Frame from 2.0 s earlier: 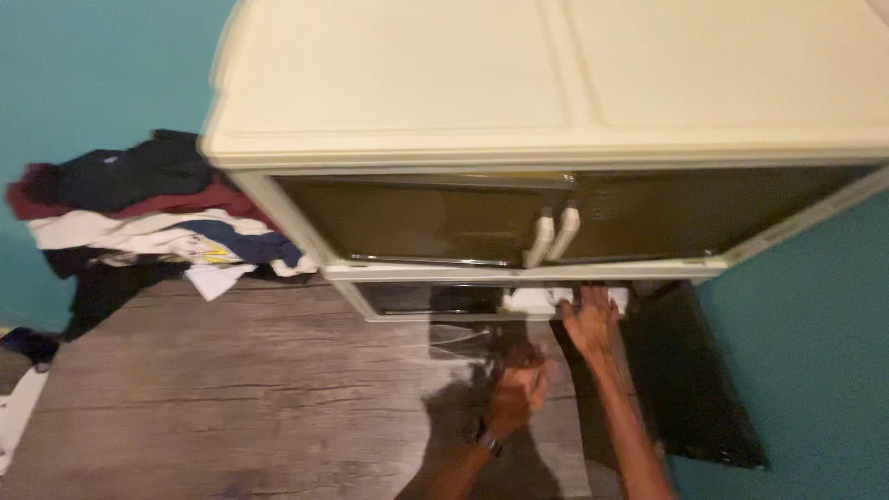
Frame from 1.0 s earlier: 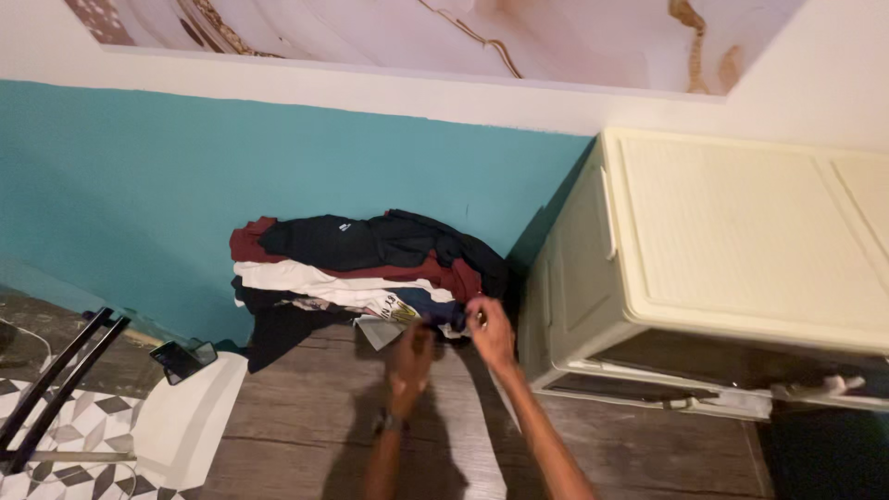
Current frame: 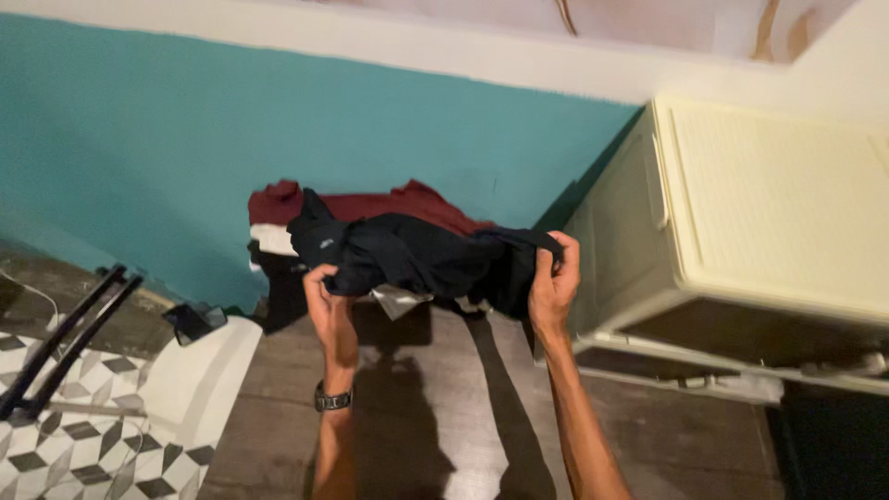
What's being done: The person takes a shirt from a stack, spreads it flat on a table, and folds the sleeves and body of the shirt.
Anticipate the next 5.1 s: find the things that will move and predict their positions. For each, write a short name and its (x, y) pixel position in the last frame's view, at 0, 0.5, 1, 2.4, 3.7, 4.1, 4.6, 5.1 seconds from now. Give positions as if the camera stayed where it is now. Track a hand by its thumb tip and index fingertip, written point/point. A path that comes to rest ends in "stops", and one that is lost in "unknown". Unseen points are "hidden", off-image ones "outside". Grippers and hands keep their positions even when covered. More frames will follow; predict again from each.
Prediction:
black T-shirt with round logo: (424, 258) (471, 448) (448, 475) outside (546, 489) (587, 496) (645, 461) (576, 460)
left hand: (339, 282)/(332, 270) (452, 434)/(452, 413) outside/(488, 483) outside (502, 436)/(493, 419) (513, 408)/(516, 399) (527, 331)/(536, 319) (445, 387)/(443, 361)
right hand: (543, 247)/(545, 239) (540, 379)/(538, 366) (507, 485)/(499, 456) outside (656, 473)/(647, 448) (671, 494)/(666, 466) (757, 462)/(769, 431) outside

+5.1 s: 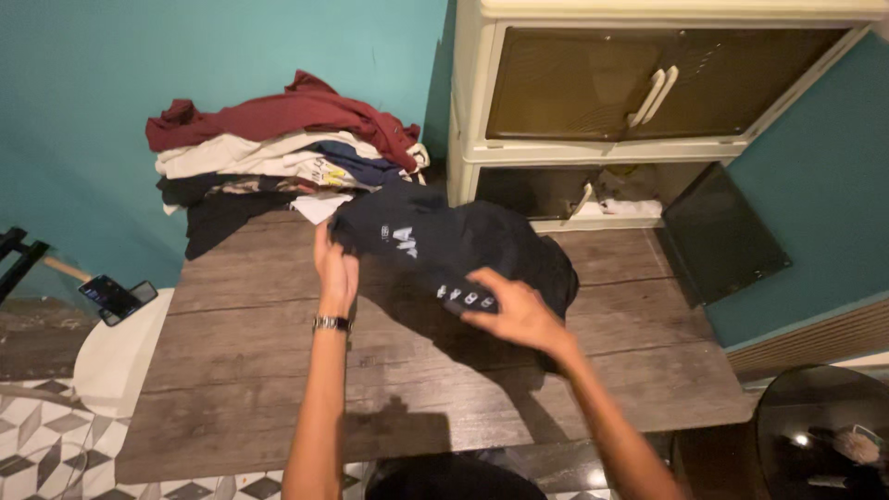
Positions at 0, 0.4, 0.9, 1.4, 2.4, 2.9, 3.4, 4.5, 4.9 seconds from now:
black T-shirt with round logo: (461, 257) (458, 303) (453, 310) (445, 327) (428, 315) (412, 317) (420, 314) (432, 365) (433, 358)
left hand: (345, 240)/(335, 212) (337, 344)/(331, 334) (362, 383)/(353, 357) (358, 394)/(343, 397) (274, 371)/(275, 361) (251, 375)/(237, 348) (244, 382)/(245, 363) (328, 290)/(316, 294) (321, 270)/(314, 273)
right hand: (470, 320)/(475, 283) (416, 393)/(412, 373) (431, 384)/(427, 368) (536, 374)/(528, 352) (518, 341)/(520, 331) (548, 320)/(551, 324) (564, 320)/(560, 319) (533, 281)/(542, 275) (534, 268)/(540, 265)

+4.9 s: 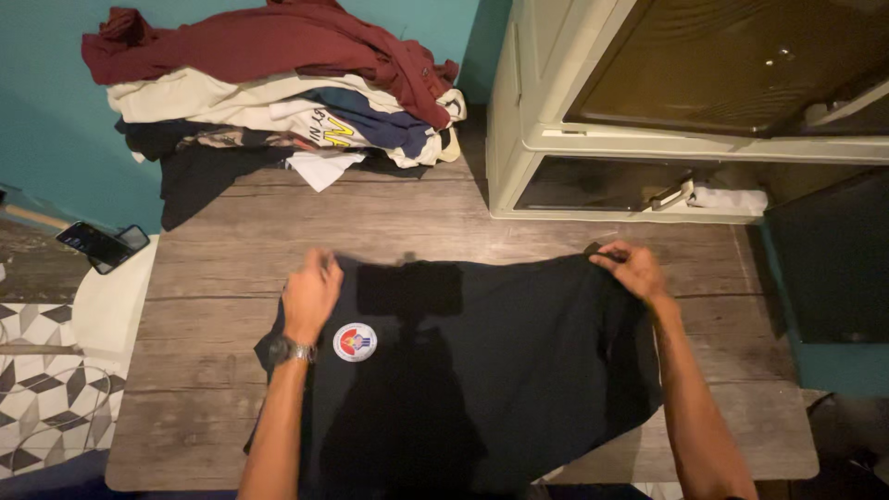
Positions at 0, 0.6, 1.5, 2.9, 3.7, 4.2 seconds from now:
black T-shirt with round logo: (465, 368) (463, 362) (459, 335) (451, 324) (462, 331) (462, 350)
left hand: (335, 260)/(326, 260) (359, 279)/(336, 255) (374, 253)/(360, 227) (261, 418)/(243, 406) (274, 439)/(262, 427) (280, 456)/(273, 443)
right hand: (595, 258)/(600, 252) (622, 261)/(623, 242) (559, 269)/(580, 241) (647, 327)/(660, 316) (638, 374)/(674, 352) (644, 418)/(659, 388)

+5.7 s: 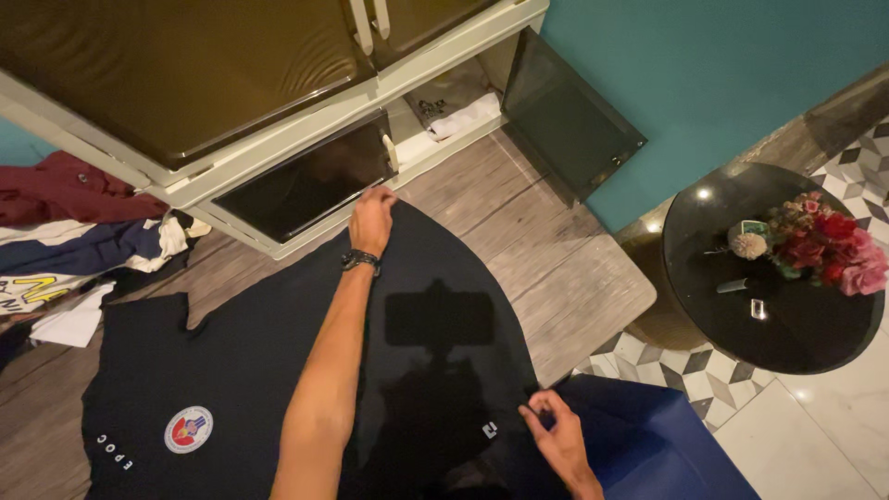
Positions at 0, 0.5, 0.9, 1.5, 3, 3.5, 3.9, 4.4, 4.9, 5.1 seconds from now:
left hand: (389, 199)/(391, 195) (392, 211)/(397, 200) (426, 257)/(436, 249) (446, 269)/(459, 256) (409, 228)/(414, 222) (405, 220)/(404, 214) (404, 242)/(392, 215) (454, 272)/(454, 261) (456, 263)/(457, 254) (430, 301)/(428, 279)
right hand: (521, 412)/(533, 410) (527, 405)/(536, 400) (501, 351)/(514, 335) (500, 341)/(502, 329) (512, 386)/(527, 383) (518, 382)/(527, 384) (517, 385)/(528, 389) (482, 304)/(491, 296) (488, 296)/(496, 291) (466, 319)/(473, 294)

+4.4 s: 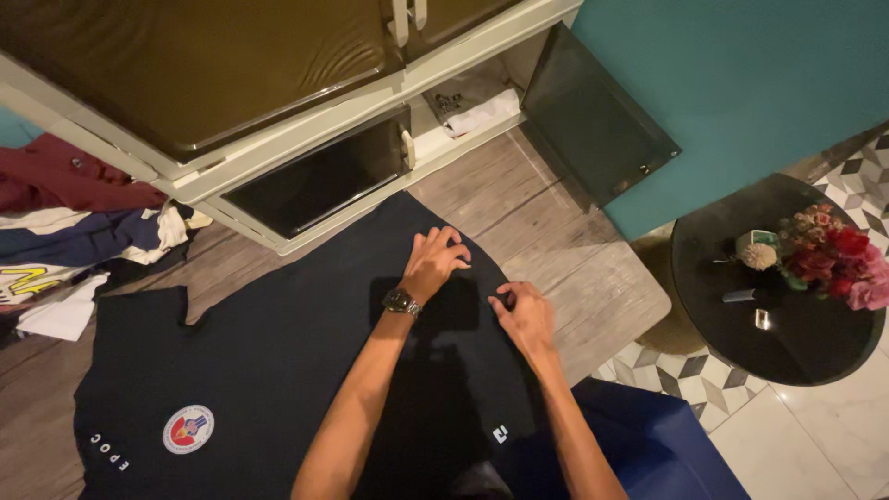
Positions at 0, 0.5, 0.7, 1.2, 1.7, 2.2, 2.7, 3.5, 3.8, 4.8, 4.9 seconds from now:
black T-shirt with round logo: (306, 375) (304, 375) (304, 372) (302, 397) (293, 406) (283, 410) (298, 402) stops
left hand: (467, 265)/(468, 254) (470, 256)/(472, 247) (443, 294)/(442, 271) outside/(183, 486) outside outside outside outside outside outside outside
right hand: (493, 299)/(502, 291) (500, 291)/(507, 287) (478, 313)/(486, 288) (442, 351)/(446, 313) (429, 367)/(432, 329) (470, 413)/(472, 395) (498, 424)/(478, 407) (508, 425)/(494, 407) (512, 420)/(498, 407) (523, 421)/(513, 412) (522, 420)/(514, 413)

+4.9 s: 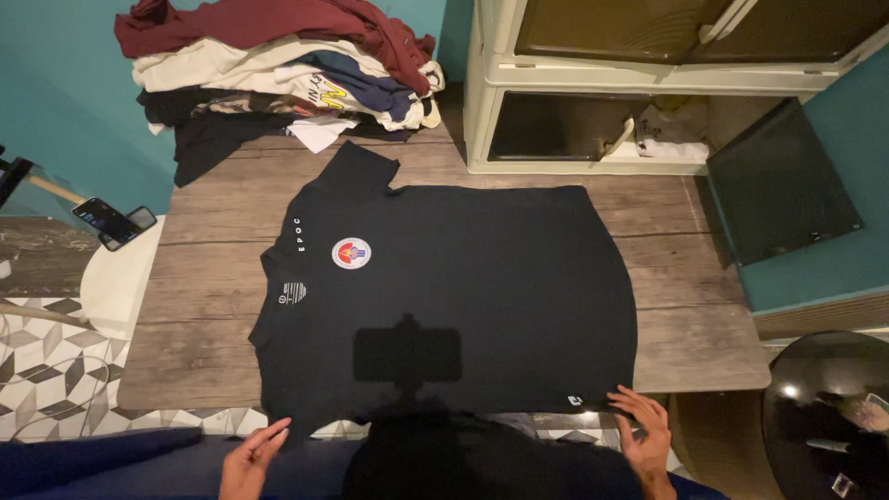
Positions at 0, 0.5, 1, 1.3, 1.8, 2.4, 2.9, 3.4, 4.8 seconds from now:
black T-shirt with round logo: (444, 297) (447, 271) (446, 263) (450, 269) (450, 265) stops
left hand: (285, 437)/(288, 418) (269, 319)/(267, 309) (318, 277)/(318, 263) (293, 239)/(299, 226) (319, 268)/(305, 263) (309, 257)/(300, 260) (294, 258)/(288, 258) (278, 301)/(265, 300) (399, 345)/(397, 315)
right hand: (617, 414)/(611, 405) (627, 328)/(627, 322) (596, 274)/(601, 280) (589, 272)/(602, 272) (581, 269)/(597, 267) (588, 259)/(610, 259) (595, 265)/(608, 257) (612, 311)/(627, 286) (516, 318)/(527, 286)

